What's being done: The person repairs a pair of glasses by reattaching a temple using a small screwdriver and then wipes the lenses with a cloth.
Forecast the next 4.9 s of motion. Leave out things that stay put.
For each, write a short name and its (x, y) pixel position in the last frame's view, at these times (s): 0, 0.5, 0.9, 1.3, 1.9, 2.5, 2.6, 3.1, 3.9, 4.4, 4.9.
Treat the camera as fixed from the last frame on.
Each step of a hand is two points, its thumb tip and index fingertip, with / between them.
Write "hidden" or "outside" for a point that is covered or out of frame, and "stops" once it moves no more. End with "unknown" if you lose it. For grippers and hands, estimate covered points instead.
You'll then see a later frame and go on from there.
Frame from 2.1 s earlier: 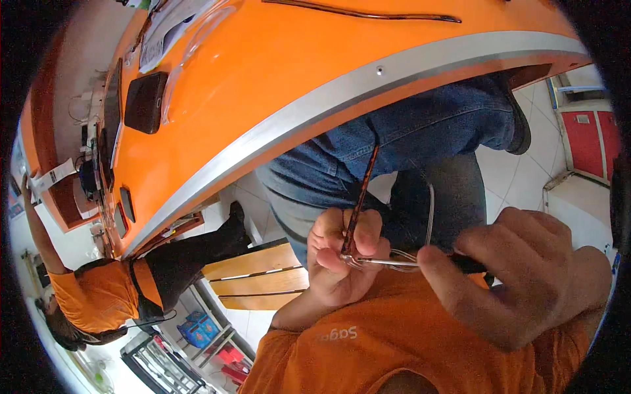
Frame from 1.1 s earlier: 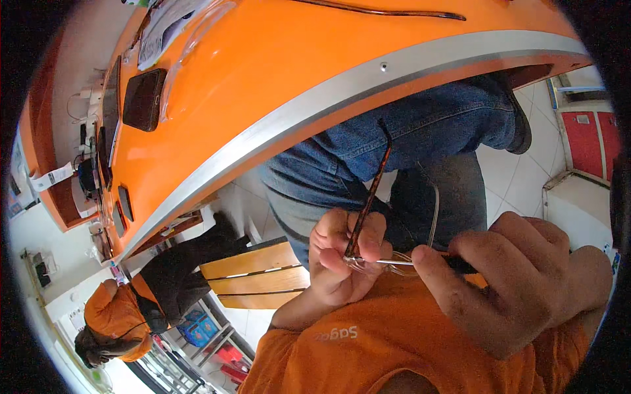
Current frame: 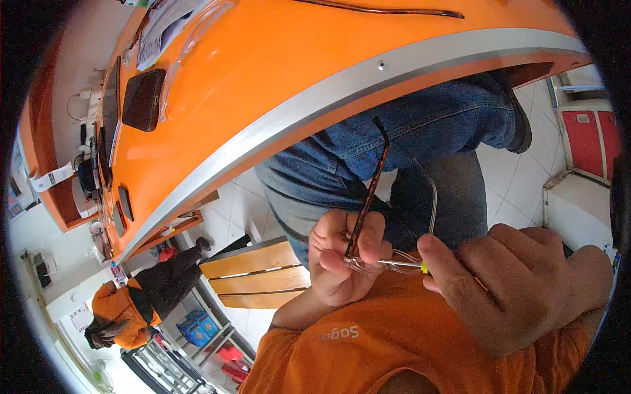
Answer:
clear glasses with one tortoiseshell temple: (390, 255) (390, 253) (392, 251) (388, 244) (385, 239) (382, 239) (384, 238) (384, 234) (346, 271) (332, 253) (444, 309)
left hand: (317, 268)/(336, 253) (315, 268)/(337, 253) (320, 270)/(340, 252) (327, 275)/(335, 251) (341, 275)/(339, 254) (334, 271)/(338, 252) (334, 269)/(340, 251) (353, 269)/(349, 253) (253, 209)/(288, 173) (190, 143)/(226, 149) (422, 354)/(365, 198)
right hand: (443, 279)/(438, 244) (444, 279)/(440, 243) (444, 274)/(443, 245) (437, 268)/(439, 257) (435, 295)/(446, 274) (446, 274)/(437, 264) (445, 281)/(442, 263) (438, 297)/(442, 271) unknown

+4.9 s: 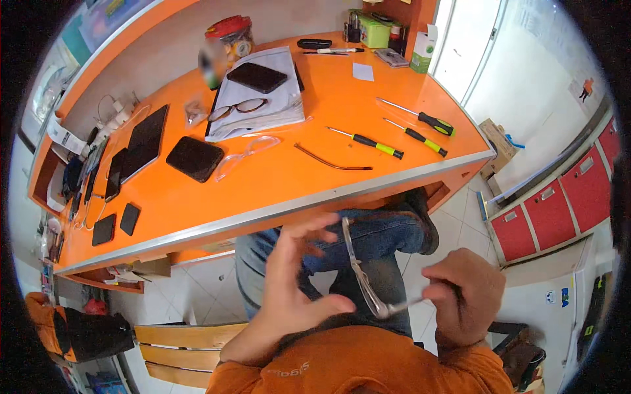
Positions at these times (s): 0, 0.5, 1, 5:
clear glasses with one tortoiseshell temple: (363, 279) (330, 251) (379, 241) hidden
left hand: (357, 299)/(328, 225) (291, 235)/(305, 244) (305, 244)/(307, 261) outside
right hand: (411, 291)/(424, 273) (458, 220)/(454, 187) (460, 256)/(445, 237) (524, 295)/(534, 304)

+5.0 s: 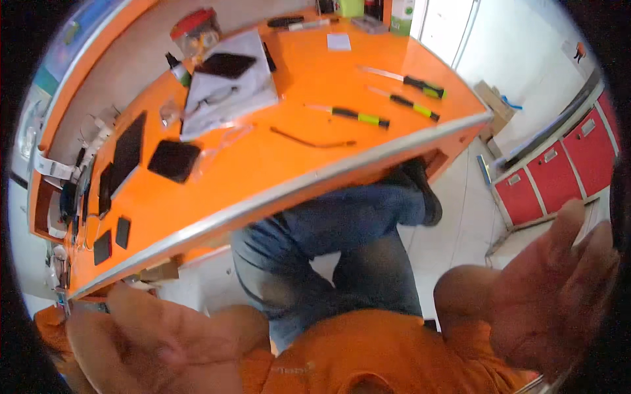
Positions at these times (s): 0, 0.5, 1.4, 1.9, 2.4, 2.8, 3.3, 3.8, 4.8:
clear glasses with one tortoiseshell temple: hidden (322, 133) (332, 166) (335, 169) (335, 169) (333, 184) (333, 188) (303, 258) (313, 269)
left hand: outside (254, 149)/(237, 136) (260, 187)/(241, 178) (265, 190)/(264, 176) (289, 201)/(280, 191) (303, 261)/(279, 203) (289, 235)/(281, 216) (282, 232)/(284, 219) (307, 249)/(320, 240)
right hand: (542, 296)/(552, 312) (404, 136)/(402, 116) (406, 172)/(426, 132) (404, 165)/(402, 156) (397, 170)/(393, 173) (389, 215)/(384, 184) (381, 209)/(384, 183) (401, 209)/(391, 192) (416, 103)/(416, 87)

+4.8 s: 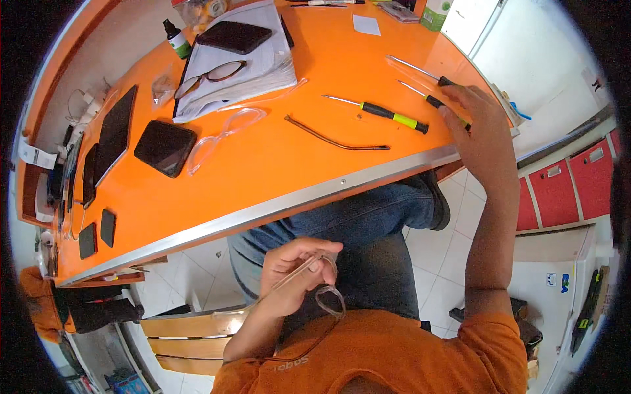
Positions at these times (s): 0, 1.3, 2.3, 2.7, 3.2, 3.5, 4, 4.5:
clear glasses with one tortoiseshell temple: (326, 284) (315, 298) (326, 296) (329, 298) stops
small black and lime screwdriver: (435, 102) (374, 265) (374, 281) (372, 282) (373, 275) (379, 277) (373, 277) (364, 275)
left hand: (321, 262)/(335, 251) (304, 270)/(319, 256) (319, 274)/(322, 258) (318, 276)/(321, 260) (320, 277)/(325, 256) (321, 279)/(326, 257) (318, 274)/(321, 260) (315, 275)/(320, 261)
right hand: (451, 109)/(453, 92) (379, 277)/(375, 250) (388, 291)/(388, 265) (402, 289)/(389, 266) (392, 289)/(388, 258) (388, 297)/(390, 262) (383, 296)/(385, 263) (388, 283)/(382, 261)

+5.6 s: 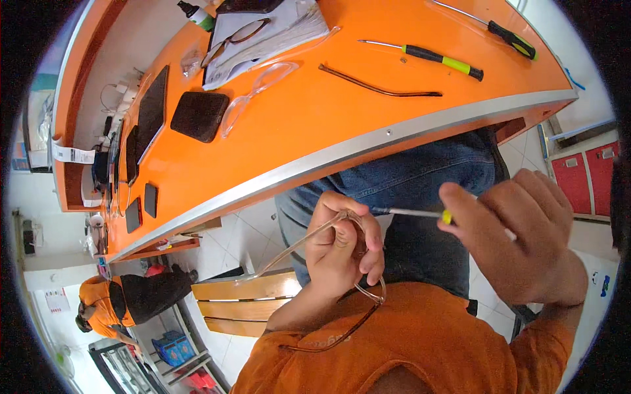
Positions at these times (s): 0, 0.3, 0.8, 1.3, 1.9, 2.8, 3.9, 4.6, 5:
clear glasses with one tortoiseshell temple: (363, 267) (366, 266) (374, 279) (382, 264) (370, 276) (351, 306) (362, 296) (366, 296) (368, 298)
small black and lime screwdriver: (448, 217) (429, 217) (347, 246) (361, 218) (439, 158) (404, 304) (410, 304) stops
left hand: (335, 225)/(356, 209) (338, 232)/(360, 201) (382, 224)/(375, 208) (381, 229)/(351, 180) (325, 317)/(330, 284) (306, 325)/(331, 297) (331, 320)/(341, 290) stops
right hand: (466, 232)/(459, 200) (421, 236)/(427, 204) (366, 250)/(356, 229) (375, 220)/(375, 205) (429, 163)/(450, 162) (415, 323)/(403, 285) (427, 319)/(412, 288) (425, 317)/(409, 289) (422, 315)/(408, 287)

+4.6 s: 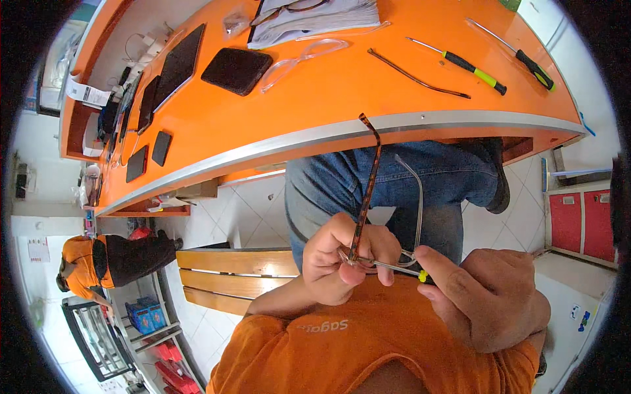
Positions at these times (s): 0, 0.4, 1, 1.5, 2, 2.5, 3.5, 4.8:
clear glasses with one tortoiseshell temple: (386, 261) (388, 262) (393, 250) (395, 250) (394, 257) (396, 258) (430, 239) hidden
small black and lime screwdriver: (424, 277) (424, 276) (435, 277) (434, 274) (431, 267) (424, 266) (507, 249) (578, 336)
left hand: (347, 279)/(361, 254) (348, 281)/(361, 256) (372, 282)/(371, 261) (376, 280)/(371, 263) (373, 276)/(368, 261) (372, 275)/(369, 262) (409, 289)/(382, 240) outside
right hand: (433, 294)/(427, 257) (430, 292)/(426, 255) (441, 291)/(444, 268) (438, 299)/(446, 269) (446, 282)/(447, 254) (450, 270)/(451, 256) (463, 254)/(465, 242) unknown

